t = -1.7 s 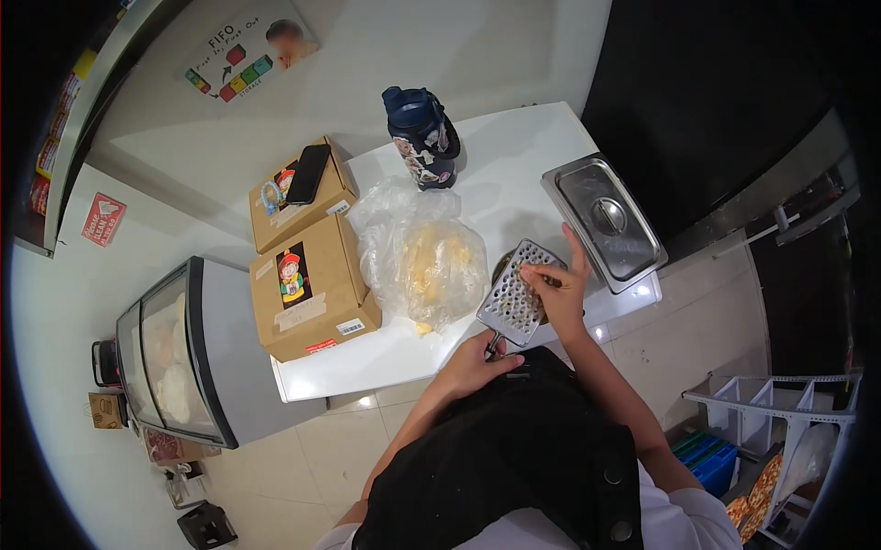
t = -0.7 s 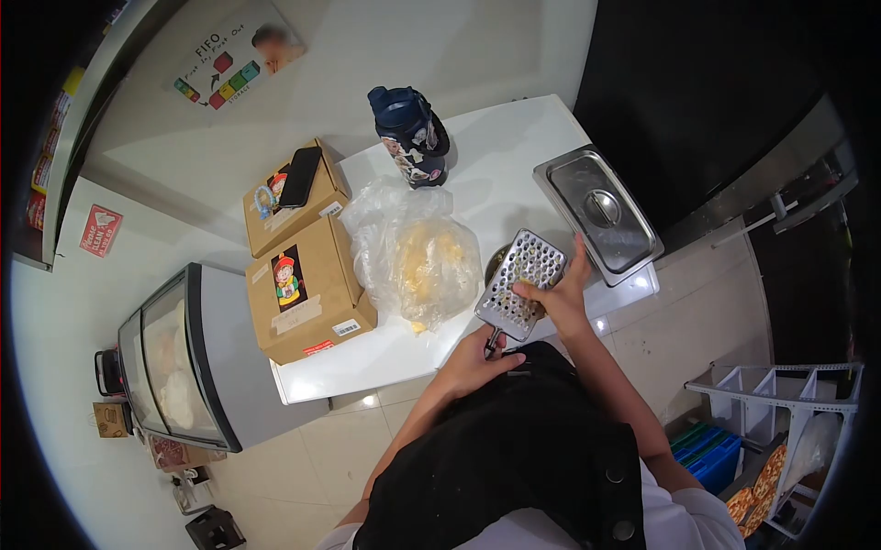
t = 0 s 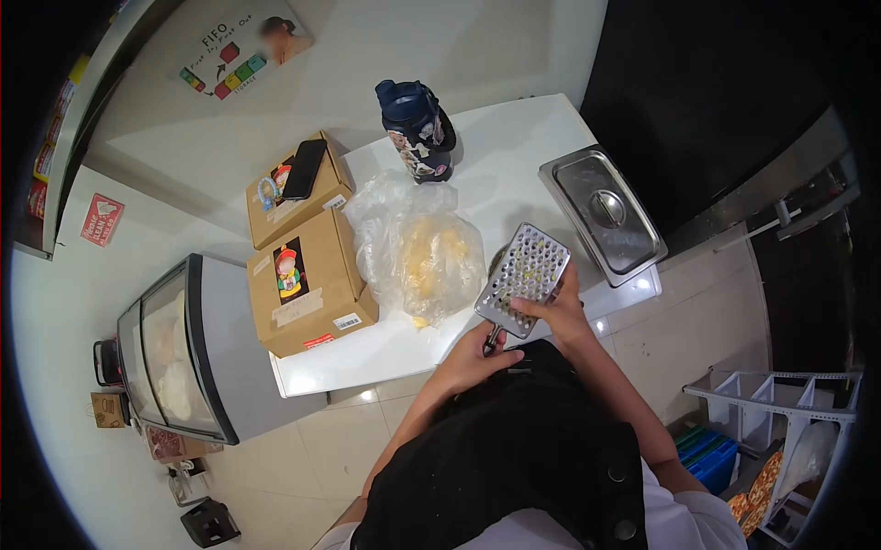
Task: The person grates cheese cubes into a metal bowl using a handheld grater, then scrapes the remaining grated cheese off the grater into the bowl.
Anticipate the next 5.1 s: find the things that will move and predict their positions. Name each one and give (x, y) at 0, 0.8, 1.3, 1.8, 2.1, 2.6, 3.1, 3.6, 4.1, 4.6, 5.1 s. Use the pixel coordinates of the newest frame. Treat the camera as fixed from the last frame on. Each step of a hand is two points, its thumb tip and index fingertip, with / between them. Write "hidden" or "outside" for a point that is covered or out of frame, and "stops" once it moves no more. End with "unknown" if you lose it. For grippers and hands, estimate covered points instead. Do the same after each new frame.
metal handheld grater: (522, 282) (518, 283) (510, 288) (510, 290) (504, 291) (507, 290) (509, 291) (508, 287) stops
left hand: (518, 357)/(506, 344) (516, 355)/(504, 345) (510, 362)/(495, 353) (510, 361)/(495, 354) (504, 360)/(489, 356) (503, 359)/(490, 356) (507, 357)/(493, 353) (503, 353)/(490, 351) (499, 350)/(486, 349) (505, 359)/(493, 349) (507, 360)/(493, 351)
right hand: (512, 306)/(551, 255) (505, 299)/(563, 233) (527, 253)/(569, 208) (540, 248)/(540, 238) (545, 260)/(545, 256) (550, 265)/(551, 260) (539, 255)/(538, 250) (544, 288)/(544, 279) (514, 299)/(516, 282) (517, 268)/(568, 219) (513, 277)/(566, 230)

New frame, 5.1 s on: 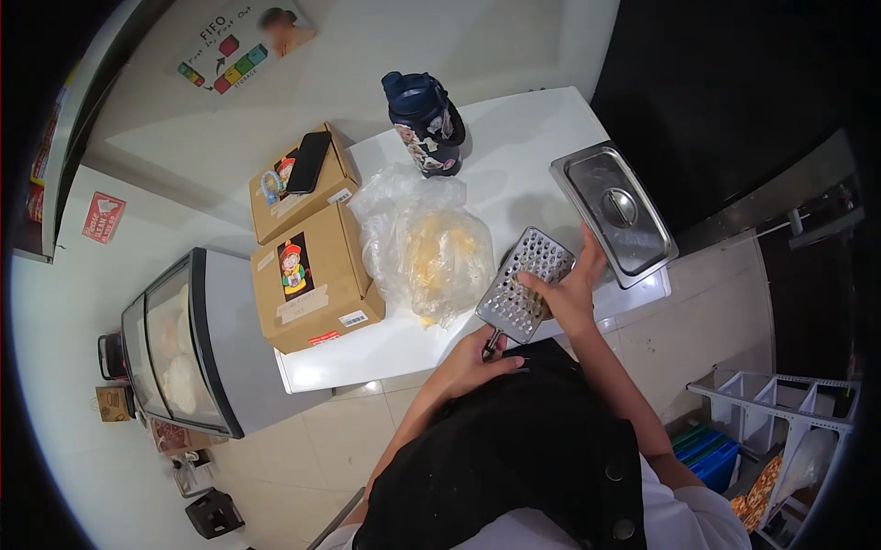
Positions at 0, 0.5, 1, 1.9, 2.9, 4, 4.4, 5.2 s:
metal handheld grater: (523, 286) (525, 288) (518, 294) (531, 303) (507, 317) (512, 317) (517, 315) (517, 302)
clear plastic bag of cheese cubes: (432, 250) (432, 250) (432, 250) (432, 250) (407, 250) (432, 229) (417, 252) (426, 243)
left hand: (515, 363)/(502, 354) (518, 363)/(504, 353) (517, 366)/(504, 359) (532, 360)/(520, 362) (518, 357)/(509, 355) (516, 366)/(507, 364) (518, 362)/(509, 361) (513, 352)/(503, 352)
right hand: (524, 279)/(579, 231) (542, 276)/(587, 228) (517, 277)/(560, 214) (527, 248)/(519, 231) (418, 299)/(396, 283) (447, 275)/(434, 263) (418, 284)/(405, 281) (454, 246)/(451, 242)

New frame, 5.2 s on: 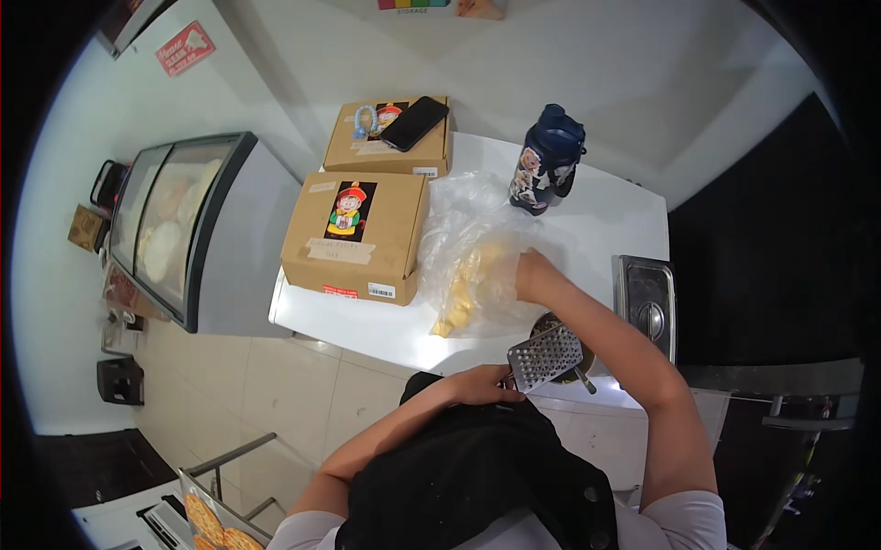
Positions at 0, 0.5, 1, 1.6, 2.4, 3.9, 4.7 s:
metal handheld grater: (544, 357) (552, 355) (567, 358) (564, 359) (562, 358) (565, 348) (561, 350)
yellow cheese cube: hidden (522, 283) (588, 345) (572, 357) (580, 345) (584, 328) (562, 356)
left hand: (521, 398)/(508, 393) (529, 394)/(519, 392) (545, 394)/(536, 398) (549, 399)/(539, 401) (546, 403)/(535, 399) stops
right hand: (506, 278)/(505, 273) (526, 293)/(514, 275) (587, 351)/(594, 332) (567, 363)/(575, 345) (581, 350)/(588, 330) (574, 345)/(577, 326) (556, 362)/(558, 348)

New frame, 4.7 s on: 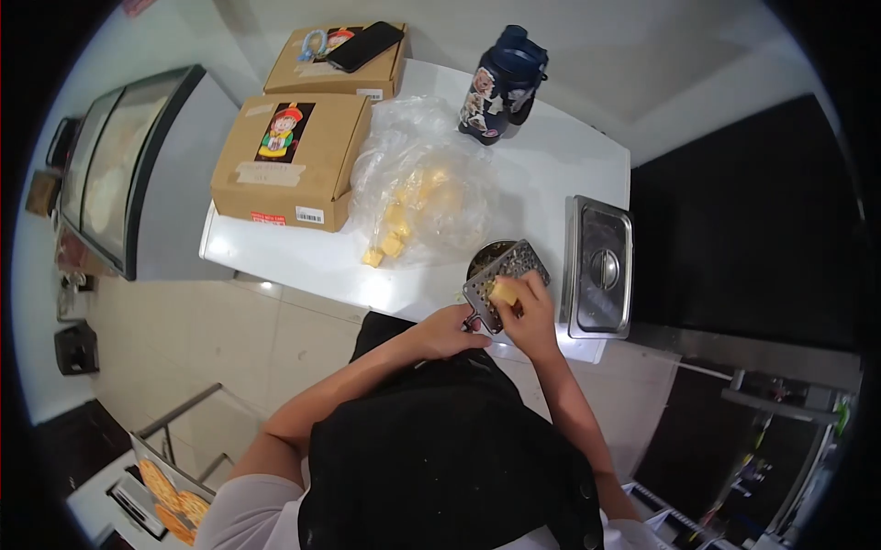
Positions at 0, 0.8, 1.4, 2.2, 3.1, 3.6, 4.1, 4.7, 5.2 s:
yellow cheese cube: (504, 293) (524, 262) (512, 284) (530, 271) (514, 283) (523, 267) (485, 303) (512, 270) (547, 255)
left hand: (486, 343)/(472, 334) (487, 348)/(473, 338) (484, 350)/(471, 340) (483, 346)/(473, 332) (480, 349)/(475, 336) (476, 354)/(470, 338) stops
right hand: (498, 300)/(500, 283) (512, 271)/(517, 256) (501, 293)/(504, 279) (518, 280)/(520, 267) (514, 290)/(517, 272) (517, 273)/(522, 257) (486, 308)/(487, 294) (510, 276)/(513, 265) (537, 259)/(538, 250)

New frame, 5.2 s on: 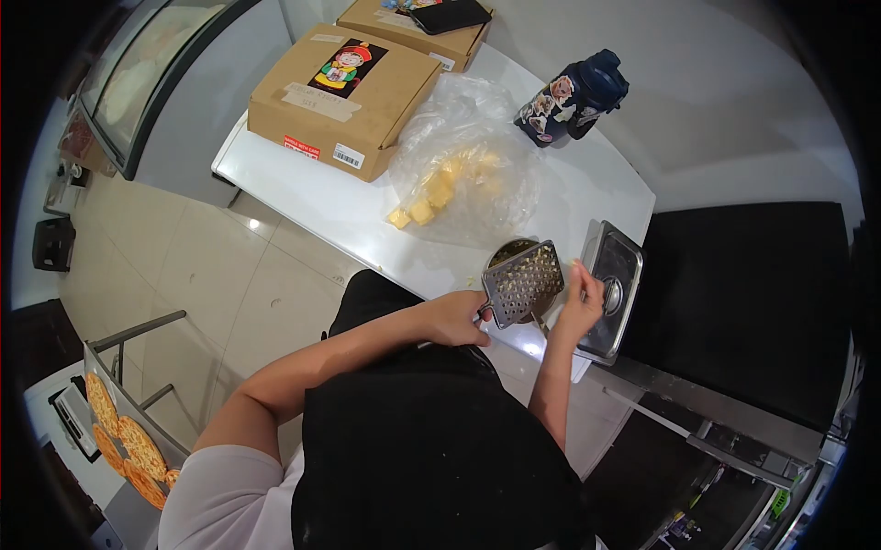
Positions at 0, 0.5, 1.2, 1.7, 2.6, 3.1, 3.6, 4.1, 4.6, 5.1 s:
yellow cheese cube: (574, 265) (535, 276) (551, 273) (554, 280) (519, 297) (544, 279) (561, 279) (559, 269) hidden hidden
right hand: (564, 267)/(567, 259) (532, 282)/(538, 273) (545, 277)/(549, 271) (549, 288)/(558, 278) (516, 307)/(521, 297) (547, 283)/(550, 277) (563, 280)/(567, 273) (557, 280)/(566, 274) (558, 280)/(563, 272) (559, 293)/(563, 284)

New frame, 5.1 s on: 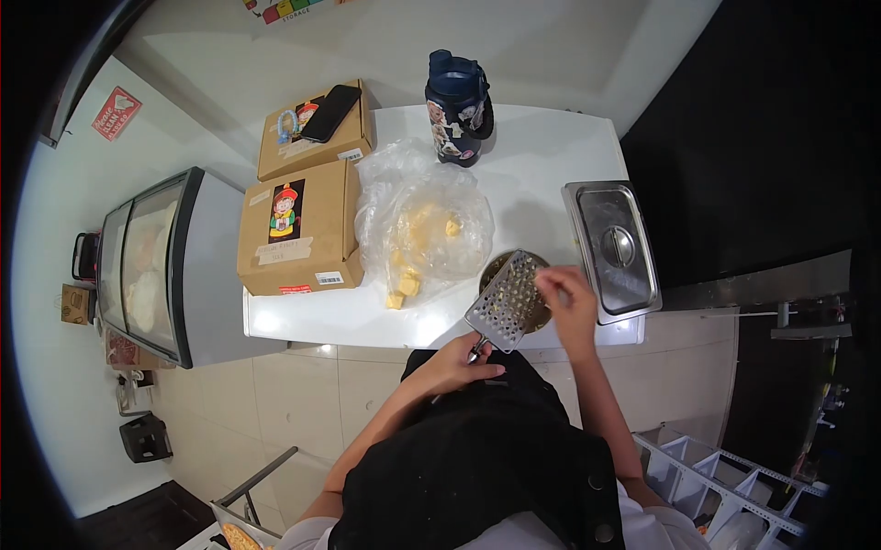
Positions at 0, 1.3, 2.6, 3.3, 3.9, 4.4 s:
right hand: (539, 289)/(537, 279) (536, 265)/(542, 257) (528, 289)/(576, 247) (534, 265)/(563, 235) (509, 288)/(556, 243) (524, 266)/(569, 233)

